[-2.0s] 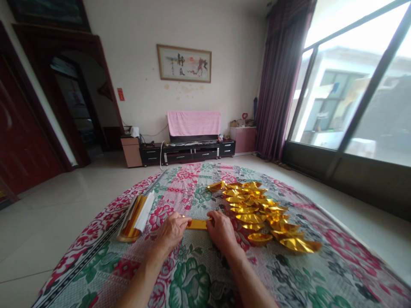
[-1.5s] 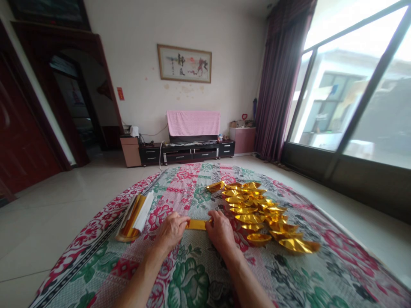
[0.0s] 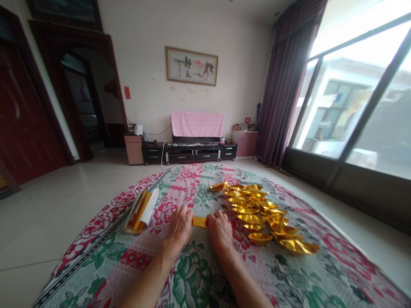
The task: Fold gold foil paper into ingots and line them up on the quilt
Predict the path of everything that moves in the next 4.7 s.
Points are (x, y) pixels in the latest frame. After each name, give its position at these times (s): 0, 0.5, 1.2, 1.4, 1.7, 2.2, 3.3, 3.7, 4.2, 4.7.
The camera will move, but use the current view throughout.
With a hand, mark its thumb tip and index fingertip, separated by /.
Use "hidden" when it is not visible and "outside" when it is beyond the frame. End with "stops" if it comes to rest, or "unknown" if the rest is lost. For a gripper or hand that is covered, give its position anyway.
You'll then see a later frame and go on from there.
left hand: (189, 217)/(193, 220) (196, 221)/(192, 222) (189, 222)/(192, 221) (184, 222)/(191, 221) (181, 222)/(191, 221) (193, 222)/(190, 219) (190, 219)/(194, 210) (191, 219)/(196, 216) (191, 219)/(195, 221) (189, 222)/(196, 219)
right hand: (209, 222)/(208, 224) (207, 221)/(209, 223) (214, 223)/(208, 224) (217, 224)/(210, 226) (219, 225)/(210, 228) (209, 224)/(210, 218) (213, 221)/(210, 221) (216, 220)/(213, 221) (207, 224)/(200, 224) (208, 227)/(202, 227)

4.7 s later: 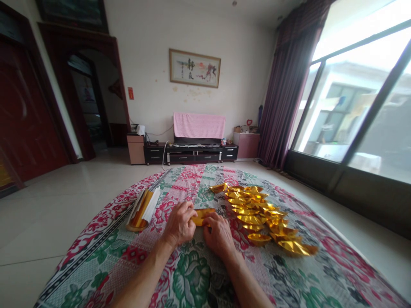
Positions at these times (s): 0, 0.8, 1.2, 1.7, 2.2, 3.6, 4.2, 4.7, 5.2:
right hand: (207, 227)/(202, 226) (213, 220)/(208, 223) (212, 219)/(208, 223) (215, 219)/(211, 222) stops

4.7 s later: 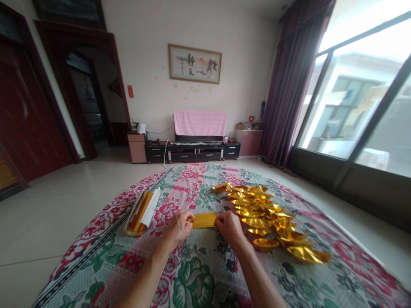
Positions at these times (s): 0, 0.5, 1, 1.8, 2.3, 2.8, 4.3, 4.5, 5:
right hand: (219, 221)/(216, 225) (219, 221)/(216, 224) (217, 220)/(212, 226) (218, 221)/(213, 225) (208, 222)/(213, 224) (219, 221)/(213, 225) (220, 220)/(215, 222) (220, 221)/(218, 214) (218, 216)/(217, 212)

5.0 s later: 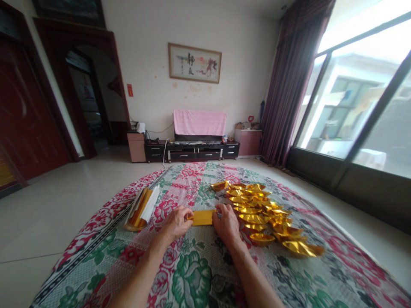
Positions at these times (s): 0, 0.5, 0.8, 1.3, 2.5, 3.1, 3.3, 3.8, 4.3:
gold foil sheet with white backing: (203, 217) (203, 212) (206, 207) (202, 201) (200, 205) (202, 207) (204, 206) (201, 205) (198, 205)
left hand: (190, 222)/(192, 218) (192, 214)/(191, 205) (193, 206)/(189, 195) (194, 201)/(196, 194) (191, 204)/(195, 198) (200, 205)/(203, 209) (200, 206)/(204, 208) (198, 207)/(199, 193) (194, 209)/(195, 190)
right hand: (217, 212)/(216, 208) (218, 210)/(215, 210) (220, 205)/(217, 205) (212, 204)/(210, 206) (205, 210)/(201, 210) (209, 209)/(205, 206) (214, 205)/(215, 200) (208, 201)/(205, 197) (206, 203)/(201, 201)

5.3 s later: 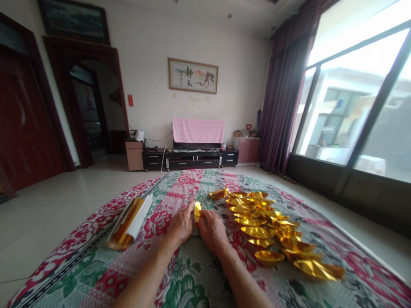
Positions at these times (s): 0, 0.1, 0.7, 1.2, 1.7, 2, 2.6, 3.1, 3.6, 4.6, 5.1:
left hand: (190, 218)/(195, 202) (190, 218)/(196, 205) (196, 216)/(201, 215) (196, 221)/(203, 218) (188, 220)/(196, 220) (187, 220)/(195, 220) (186, 222)/(194, 222) (185, 222)/(193, 223) (180, 217)/(187, 217) stops
right hand: (203, 218)/(199, 217) (203, 220)/(198, 220) (201, 223)/(195, 223) (204, 223)/(196, 222) (201, 222)/(198, 218) (201, 215)/(198, 217) (200, 217)/(198, 215) (197, 218)/(195, 220) (198, 222)/(191, 221) (197, 218)/(190, 221) (193, 219)/(189, 222)

